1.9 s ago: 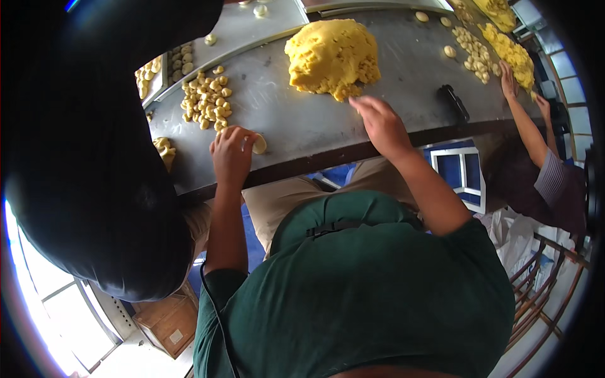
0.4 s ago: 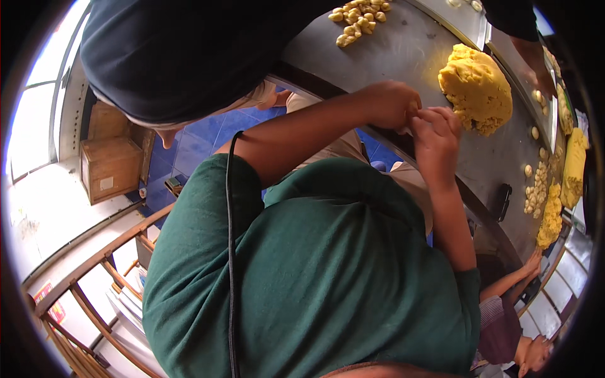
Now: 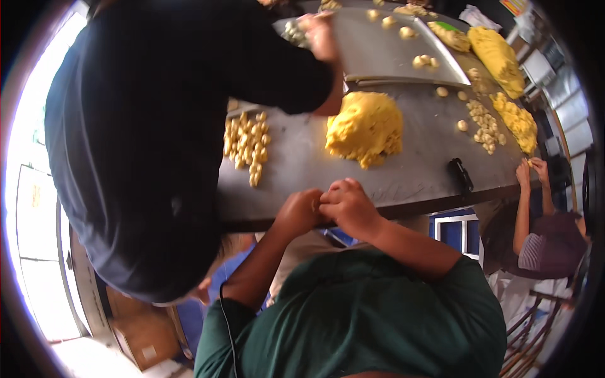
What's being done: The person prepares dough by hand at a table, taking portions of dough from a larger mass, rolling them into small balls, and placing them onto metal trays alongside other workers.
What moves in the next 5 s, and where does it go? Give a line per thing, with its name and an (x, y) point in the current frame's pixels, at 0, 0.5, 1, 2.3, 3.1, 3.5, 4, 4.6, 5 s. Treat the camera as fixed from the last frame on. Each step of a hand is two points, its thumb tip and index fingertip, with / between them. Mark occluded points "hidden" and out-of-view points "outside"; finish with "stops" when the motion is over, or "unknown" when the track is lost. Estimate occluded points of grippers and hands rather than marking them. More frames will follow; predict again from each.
pale dough wrapper / filled ball: (325, 201) (316, 198) (314, 189) hidden (323, 109) hidden hidden hidden hidden
left hand: (330, 216)/(322, 201) (329, 206)/(319, 193) (322, 183)/(305, 156) (305, 195)/(302, 171) (291, 165)/(284, 142) (213, 130)/(216, 122) (182, 117)/(184, 113) (164, 159)/(168, 144) (196, 80)/(198, 73)
right hand: (326, 210)/(321, 206) (322, 206)/(324, 192) (324, 178)/(312, 189) (362, 171)/(363, 165) (364, 168)/(365, 167) (368, 169)/(370, 169) (363, 169)/(364, 168) stops

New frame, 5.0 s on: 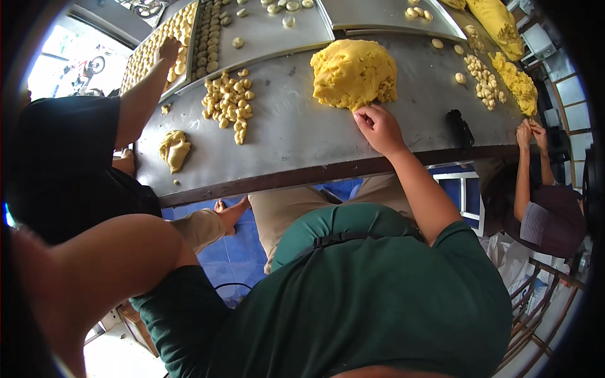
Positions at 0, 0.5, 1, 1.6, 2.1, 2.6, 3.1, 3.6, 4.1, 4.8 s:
yellow filling portion: hidden hidden hidden hidden hidden hidden hidden (355, 127) (384, 105) (386, 121)
left hand: (176, 47)/(179, 40) (164, 79)/(168, 75) (178, 45)/(178, 41) (185, 51)/(182, 51) (139, 100)/(143, 97) (214, 127)/(209, 124) (227, 125)/(222, 119) (307, 131)/(303, 120) (301, 128)/(295, 118) (304, 130)/(297, 121)
right hand: (356, 117)/(358, 116) (356, 117)/(357, 115) (353, 117)/(354, 116) (358, 118)/(359, 115) (360, 118)/(361, 116) (356, 118)/(358, 117) (366, 122)/(363, 106) (359, 131)/(356, 127) (387, 111)/(385, 102) (388, 130)/(387, 115)

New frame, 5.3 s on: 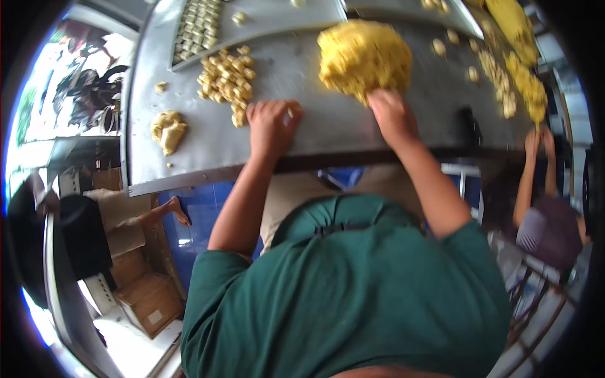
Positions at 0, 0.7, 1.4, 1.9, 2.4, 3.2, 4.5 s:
pale dough wrapper: (292, 112) (289, 108) (289, 109) hidden hidden (273, 120) (332, 119)
yellow filling portion: (398, 107) (407, 103) (397, 98) hidden hidden (377, 110) (359, 120)
left hand: (300, 114)/(295, 109) (297, 112)/(290, 101) (299, 116)/(292, 106) (284, 118)/(281, 110) (303, 77)/(293, 83) (266, 121)/(262, 115) (308, 113)/(328, 111)
right hand: (374, 101)/(370, 96) (413, 105)/(409, 92) (395, 107)/(397, 95) (368, 106)/(368, 92) (371, 107)/(374, 96) (377, 123)/(372, 110) (365, 130)/(369, 117)

